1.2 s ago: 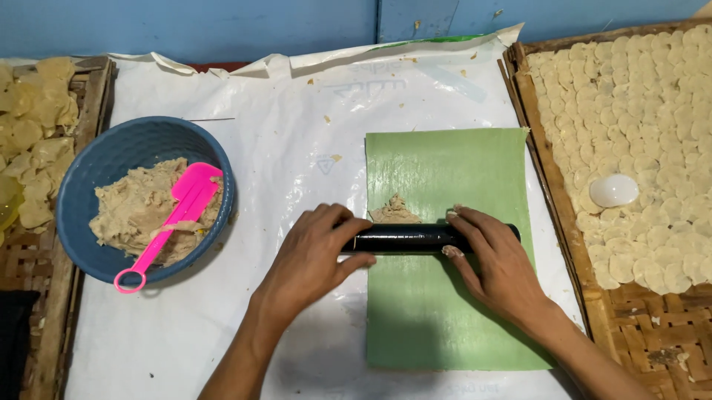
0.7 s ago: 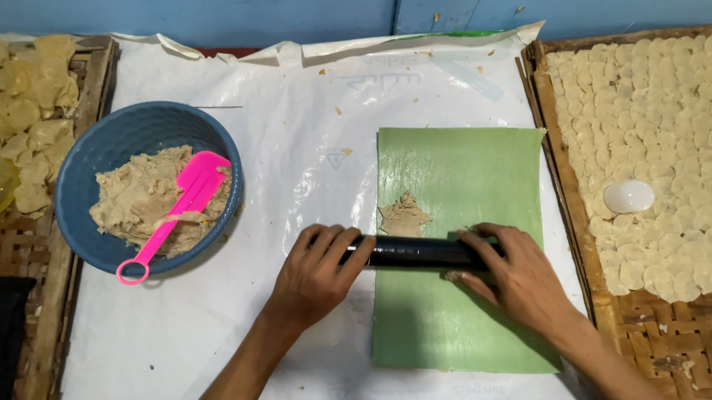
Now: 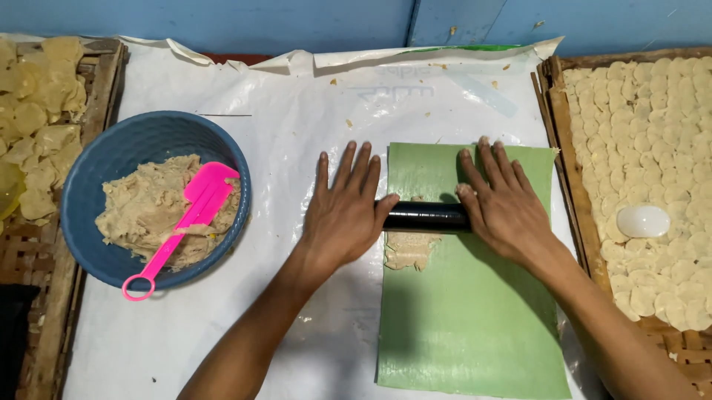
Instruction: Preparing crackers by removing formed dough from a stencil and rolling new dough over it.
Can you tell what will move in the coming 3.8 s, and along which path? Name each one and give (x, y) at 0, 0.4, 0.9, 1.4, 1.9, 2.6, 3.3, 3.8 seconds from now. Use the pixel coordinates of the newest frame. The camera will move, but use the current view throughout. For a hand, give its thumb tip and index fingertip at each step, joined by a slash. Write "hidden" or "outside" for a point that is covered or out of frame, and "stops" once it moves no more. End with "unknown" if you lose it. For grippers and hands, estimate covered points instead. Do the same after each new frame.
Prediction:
black rolling pin: (424, 217) (423, 222) (425, 233) (427, 237) (430, 231) (430, 225) (428, 232) (436, 216)
left hand: (396, 199)/(373, 164) (393, 232)/(380, 186) (390, 248)/(388, 213) (384, 252)/(383, 224) (384, 239)/(388, 213) (397, 254)/(391, 210) (394, 258)/(378, 212) (405, 194)/(382, 154)
right hand: (461, 188)/(463, 153) (457, 207)/(468, 163) (448, 211)/(437, 187) (418, 207)/(421, 193) (453, 207)/(450, 199) (453, 227)/(463, 181) (456, 254)/(469, 203) (461, 195)/(466, 152)

